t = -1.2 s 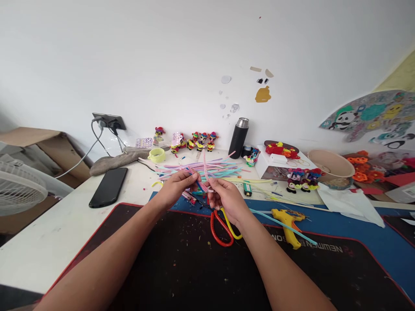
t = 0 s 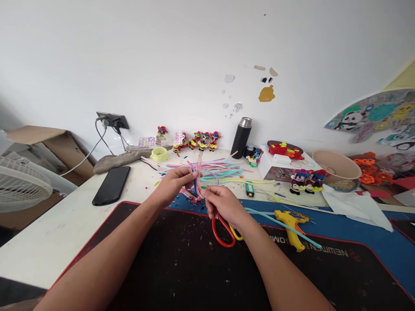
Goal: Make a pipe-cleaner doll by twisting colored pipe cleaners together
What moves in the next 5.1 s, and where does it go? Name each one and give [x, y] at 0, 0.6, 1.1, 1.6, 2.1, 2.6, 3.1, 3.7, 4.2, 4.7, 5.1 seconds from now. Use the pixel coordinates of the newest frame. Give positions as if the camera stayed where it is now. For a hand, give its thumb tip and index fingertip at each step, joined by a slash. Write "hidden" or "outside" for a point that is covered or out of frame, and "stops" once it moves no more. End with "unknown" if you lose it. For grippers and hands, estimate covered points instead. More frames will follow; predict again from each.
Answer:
pink and blue pipe-cleaner bundle: [198, 181] [191, 173] [157, 162] [147, 159] [154, 171] [156, 179] [161, 171] [168, 160] [193, 160] [164, 150] [136, 158]
short bent yellow pipe cleaner: hidden hidden hidden [163, 185] [163, 185] [163, 185] [161, 190] [158, 196] [189, 203] [198, 208] [212, 189]
left hand: [200, 173]/[195, 183] [193, 168]/[187, 179] [171, 167]/[165, 173] [153, 163]/[147, 169] [159, 174]/[155, 177] [160, 181]/[155, 183] unknown
right hand: [201, 190]/[200, 200] [200, 188]/[198, 198] [196, 193]/[194, 201] [196, 196]/[195, 204] [197, 196]/[196, 204] [196, 198]/[197, 207] [195, 201]/[196, 209] [195, 198]/[194, 205] [190, 204]/[189, 210] [193, 196]/[193, 206] [217, 171]/[207, 183]

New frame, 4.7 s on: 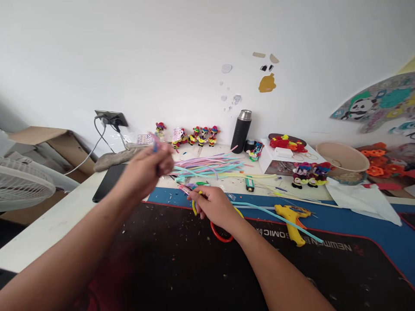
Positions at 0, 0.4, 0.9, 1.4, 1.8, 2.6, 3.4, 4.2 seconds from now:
pink and blue pipe-cleaner bundle: [156, 145] [131, 155] [178, 192] [147, 178] [127, 169] [198, 176] [206, 177] [205, 176]
short bent yellow pipe cleaner: [195, 204] [208, 184] [191, 201] [162, 188] [140, 178] stops
left hand: [167, 142]/[164, 151] [143, 155]/[143, 162] [190, 197]/[182, 208] unknown
right hand: [190, 192]/[190, 202] [213, 166]/[205, 178] [190, 187]/[182, 195] [188, 190]/[182, 195] [189, 189]/[184, 197] [201, 178]/[199, 177] [204, 175]/[207, 188] [204, 176]/[205, 186]

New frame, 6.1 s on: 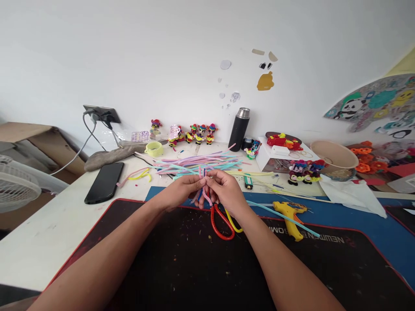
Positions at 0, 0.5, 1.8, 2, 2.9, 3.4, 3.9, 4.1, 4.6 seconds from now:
pink and blue pipe-cleaner bundle: [204, 181] [198, 187] [201, 187] [201, 187] [209, 176] [210, 172] [214, 168] [213, 169] [208, 174]
left hand: [211, 181]/[207, 196] [205, 189]/[194, 202] [206, 176]/[208, 172] [206, 175]/[208, 173] [209, 178]/[205, 190] [208, 179]/[206, 185] [200, 174]/[200, 173] [203, 177]/[200, 179] [205, 182]/[201, 185]
right hand: [204, 176]/[204, 178] [201, 179]/[199, 183] [203, 177]/[204, 182] [204, 177]/[204, 181] [209, 169]/[210, 178] [205, 173]/[208, 183] [212, 167]/[209, 174] [210, 168]/[206, 174] [207, 171]/[200, 178]

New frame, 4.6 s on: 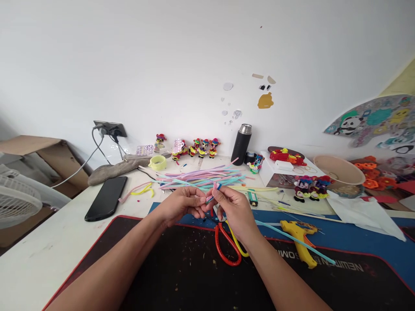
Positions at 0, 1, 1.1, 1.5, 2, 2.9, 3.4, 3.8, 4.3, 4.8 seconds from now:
pink and blue pipe-cleaner bundle: [213, 191] [213, 193] [213, 192] [210, 193] [210, 189] [209, 193] [209, 193] [208, 193] [209, 195] [205, 197]
left hand: [210, 200]/[206, 203] [213, 208]/[209, 214] [212, 201]/[206, 210] [207, 196]/[208, 194] [207, 190]/[206, 190] [210, 196]/[208, 198] [210, 197]/[205, 200] [211, 198]/[205, 200] [214, 201]/[210, 194] [211, 207]/[210, 198]
right hand: [212, 189]/[205, 195] [214, 186]/[209, 193] [214, 186]/[209, 193] [215, 186]/[210, 191] [215, 185]/[210, 189] [213, 189]/[210, 196] [212, 190]/[215, 194] [211, 191]/[213, 194] [209, 193]/[210, 197] [206, 198]/[206, 201]

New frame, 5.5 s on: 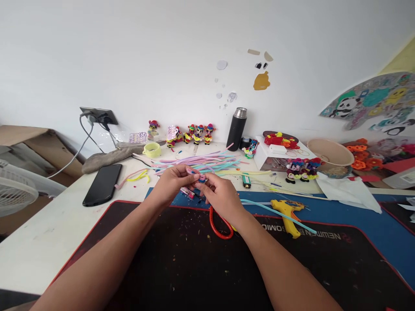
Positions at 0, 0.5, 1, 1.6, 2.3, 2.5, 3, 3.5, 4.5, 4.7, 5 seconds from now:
right hand: [196, 183]/[197, 186] [198, 182]/[200, 191] [198, 181]/[201, 193] [203, 176]/[205, 190] [198, 184]/[197, 187] [200, 183]/[199, 190] [199, 179]/[201, 193] [200, 177]/[201, 191] [204, 173]/[205, 186] [206, 172]/[208, 186] [204, 175]/[205, 189]

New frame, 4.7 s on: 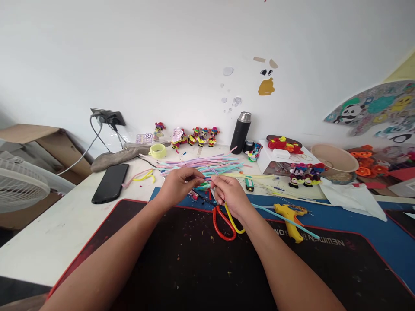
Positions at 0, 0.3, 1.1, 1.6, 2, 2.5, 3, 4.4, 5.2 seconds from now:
left hand: [205, 179]/[204, 180] [203, 179]/[202, 183] [203, 180]/[200, 187] [203, 177]/[193, 189] [204, 177]/[197, 188] [200, 188]/[201, 189] [201, 190]/[201, 192] [208, 185]/[202, 180] [205, 177]/[204, 179]
right hand: [211, 174]/[213, 188] [209, 177]/[209, 190] [209, 176]/[217, 192] [208, 177]/[207, 191] [210, 174]/[213, 192] [214, 171]/[212, 186] [210, 173]/[208, 187] [207, 177]/[208, 186] [204, 182]/[207, 188]

